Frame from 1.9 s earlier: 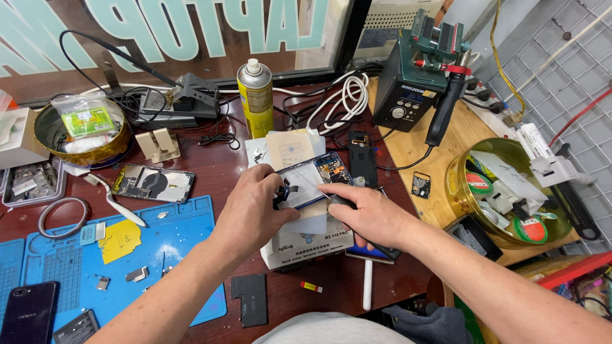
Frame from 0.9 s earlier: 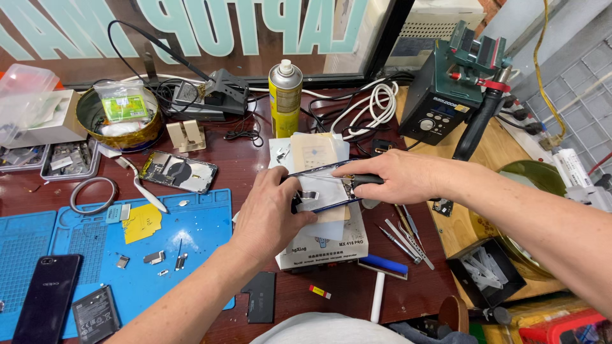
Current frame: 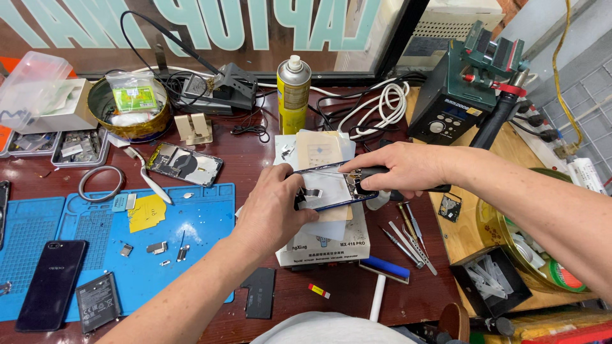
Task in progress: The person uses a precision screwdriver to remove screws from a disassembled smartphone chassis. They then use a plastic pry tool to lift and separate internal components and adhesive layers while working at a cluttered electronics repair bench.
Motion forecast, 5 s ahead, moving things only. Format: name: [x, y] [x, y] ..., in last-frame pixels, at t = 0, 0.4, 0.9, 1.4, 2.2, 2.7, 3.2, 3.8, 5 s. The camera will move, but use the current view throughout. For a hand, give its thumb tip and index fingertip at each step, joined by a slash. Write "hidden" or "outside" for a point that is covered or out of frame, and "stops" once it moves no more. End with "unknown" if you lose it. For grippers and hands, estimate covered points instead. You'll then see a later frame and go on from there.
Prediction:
black-handled precision screwdriver tool: [377, 173] [385, 168] [386, 166] [379, 160] [360, 214] [358, 215] [358, 215] [359, 215] [351, 218]
right hand: [361, 189]/[338, 172] [371, 186]/[347, 168] [373, 185]/[349, 168] [363, 177]/[338, 156] [340, 214]/[335, 191] [340, 215]/[331, 192] [344, 215]/[332, 191] [340, 216]/[332, 193] [335, 218]/[322, 194]

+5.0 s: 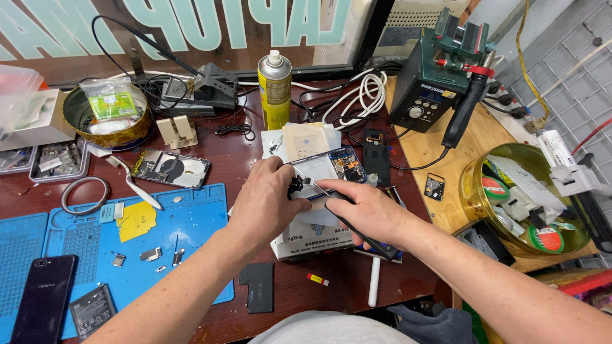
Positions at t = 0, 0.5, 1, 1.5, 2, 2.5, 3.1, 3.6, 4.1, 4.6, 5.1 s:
black-handled precision screwdriver tool: [346, 204] [342, 200] [340, 201] [347, 196] [371, 164] [275, 179] [251, 205] [264, 209] [288, 199] [278, 204] [285, 200]
open blue smartphone chassis: [324, 174] [324, 173] [323, 174] [324, 172] [295, 182] stops
left hand: [306, 208]/[290, 183] [306, 208]/[289, 180] [306, 208]/[290, 175] [306, 207]/[290, 176] [290, 152]/[298, 137] [174, 199]/[171, 187] [160, 231]/[157, 216] [181, 228]/[178, 218] [74, 295]/[69, 294] [87, 310]/[91, 311] [79, 315]/[80, 320]
right hand: [331, 205]/[316, 184] [327, 201]/[312, 182] [322, 203]/[310, 185] [333, 200]/[317, 179] [353, 175]/[327, 148] [259, 202]/[227, 184] [239, 228]/[202, 215] [253, 230]/[220, 214] [282, 218]/[259, 200] [262, 225]/[237, 208] [270, 221]/[250, 203]

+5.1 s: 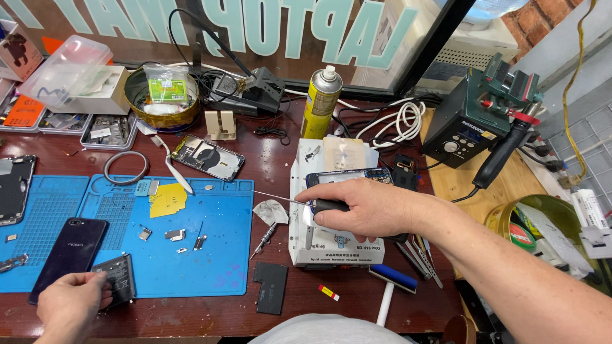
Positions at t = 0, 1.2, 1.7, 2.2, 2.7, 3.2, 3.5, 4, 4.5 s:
black-handled precision screwdriver tool: [331, 205] [409, 213] [412, 202] [416, 196] [415, 206] [411, 207] [410, 207] [415, 204] [420, 215]
open blue smartphone chassis: [348, 183] [367, 191] [366, 191] [366, 192] [364, 190] [362, 191] stops
left hand: [102, 274]/[101, 279] [342, 215]/[333, 178] [341, 214]/[333, 163] [342, 216]/[333, 157] [342, 216]/[333, 162] [342, 215]/[332, 162] [342, 215]/[332, 161] [347, 217]/[335, 157] [317, 189]/[331, 183]
right hand: [315, 221]/[295, 201] [392, 212]/[378, 190] [393, 208]/[377, 187] [398, 201]/[381, 181] [396, 207]/[378, 186] [392, 209]/[375, 189] [393, 209]/[373, 190] [398, 205]/[375, 183] [405, 224]/[373, 195]

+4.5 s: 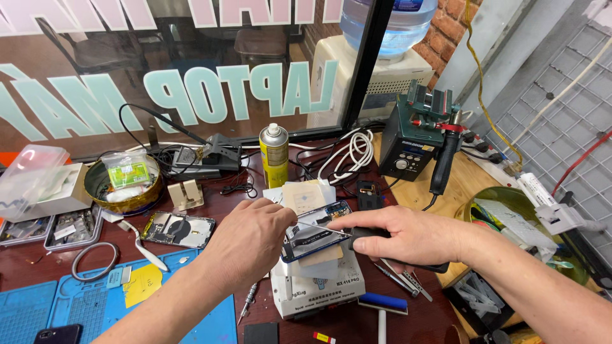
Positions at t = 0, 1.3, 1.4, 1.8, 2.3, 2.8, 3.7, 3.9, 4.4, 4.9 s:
black-handled precision screwdriver tool: [373, 236] [412, 236] [414, 235] [392, 214] [392, 210] [390, 208] [389, 198] [389, 193] [385, 195] [390, 191]
open blue smartphone chassis: [317, 231] [311, 226] [311, 226] [324, 218] [326, 217] [325, 217] [325, 218] [326, 217] [330, 218] [332, 218]
left hand: [275, 237]/[288, 227] [323, 160]/[307, 102] [318, 178]/[311, 147] [326, 251]/[299, 213] [327, 251]/[300, 221] [326, 251]/[300, 220] [326, 251]/[301, 221] [325, 251]/[308, 212] [329, 252]/[314, 210] [331, 252]/[314, 211]
right hand: [361, 249]/[329, 228] [389, 242]/[381, 217] [392, 242]/[383, 215] [375, 224]/[362, 206] [376, 219]/[362, 206] [373, 218]/[359, 206] [380, 214]/[357, 191] [381, 209]/[354, 190] [377, 210]/[351, 195] [383, 207]/[356, 194]

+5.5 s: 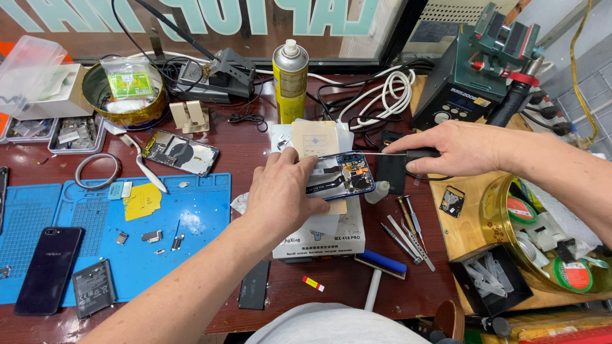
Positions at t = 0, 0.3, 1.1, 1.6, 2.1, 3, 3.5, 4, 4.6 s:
black-handled precision screwdriver tool: [423, 154] [419, 153] [400, 154] [392, 157] [425, 150] [437, 153] [430, 154] [439, 155] [418, 260]
open blue smartphone chassis: [332, 177] [331, 176] [332, 177] [331, 177] [332, 176] [331, 176] [332, 176] [332, 178] [319, 174]
left hand: [325, 214]/[315, 164] [324, 214]/[315, 162] [324, 214]/[315, 164] [323, 213]/[313, 164] [323, 213]/[315, 162] [324, 214]/[314, 161] [324, 215]/[316, 164] [324, 215]/[311, 154] [310, 245]/[305, 242]
right hand: [407, 173]/[381, 150] [406, 172]/[379, 152] [388, 171]/[360, 152] [377, 175]/[350, 153] [407, 172]/[384, 149] [414, 173]/[398, 150] [411, 176]/[390, 152] [417, 167]/[394, 144] [403, 279]/[362, 238]

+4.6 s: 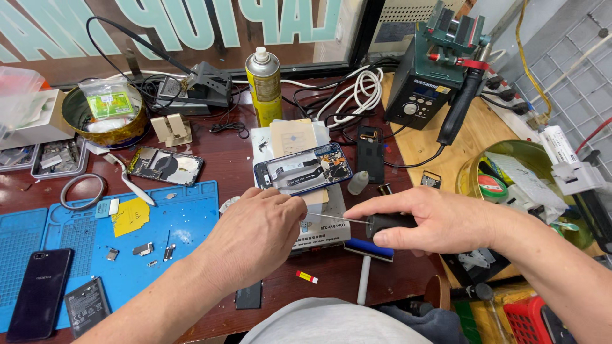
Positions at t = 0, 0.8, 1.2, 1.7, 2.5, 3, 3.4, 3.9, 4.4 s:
black-handled precision screwdriver tool: [392, 226] [367, 207] [288, 224] [272, 229] [269, 221] [269, 219] [270, 216] [274, 218] [276, 218]
left hand: [294, 225]/[290, 224] [192, 176]/[200, 178] [244, 188]/[250, 189] [248, 184]/[253, 189] stops
right hand: [379, 243]/[342, 214] [345, 216]/[335, 188] [264, 227]/[267, 197] [248, 231]/[256, 202] [251, 224]/[256, 195] [251, 224]/[256, 194] [254, 222]/[259, 194] stops

